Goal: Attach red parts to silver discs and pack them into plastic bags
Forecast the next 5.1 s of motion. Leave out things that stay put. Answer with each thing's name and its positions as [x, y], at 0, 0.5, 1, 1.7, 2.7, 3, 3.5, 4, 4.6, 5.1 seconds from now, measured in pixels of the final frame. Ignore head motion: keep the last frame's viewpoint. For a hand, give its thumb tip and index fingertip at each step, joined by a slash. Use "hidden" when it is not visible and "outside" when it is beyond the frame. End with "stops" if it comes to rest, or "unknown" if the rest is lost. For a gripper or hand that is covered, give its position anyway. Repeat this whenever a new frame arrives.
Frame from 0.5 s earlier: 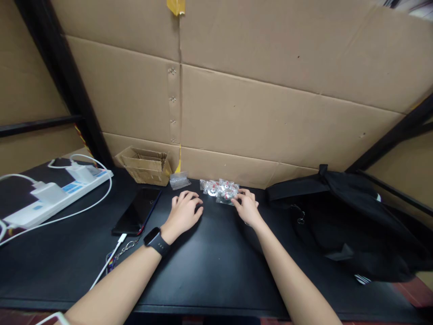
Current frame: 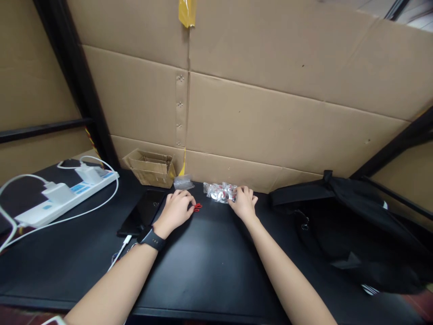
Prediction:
silver disc: hidden [251, 222] [245, 219] [219, 215] [221, 215] [219, 220] [226, 224] stops
small red part: [198, 208] [200, 206] [213, 216] [216, 212] [222, 217] [223, 219] [229, 222] stops
silver disc: hidden hidden hidden [256, 221] [256, 221] [253, 222] [250, 223] [248, 214] [226, 211] [223, 211]
small red part: hidden hidden hidden hidden hidden hidden [198, 207] [206, 206] [217, 211] [216, 209]
left hand: [193, 206]/[195, 206] [199, 215]/[198, 217] [213, 216]/[211, 217] [217, 213]/[218, 214] [218, 213]/[223, 206] [222, 225]/[222, 213] [198, 208]/[198, 206] [207, 205]/[206, 206] [217, 211]/[218, 212] [216, 210]/[217, 210]
right hand: [230, 199]/[233, 193] [253, 231]/[246, 216] [249, 227]/[241, 215] [221, 223]/[222, 207] [225, 218]/[224, 220] [227, 217]/[226, 220] [246, 230]/[241, 216] [249, 222]/[242, 212] [225, 221]/[226, 206] [221, 222]/[224, 209]

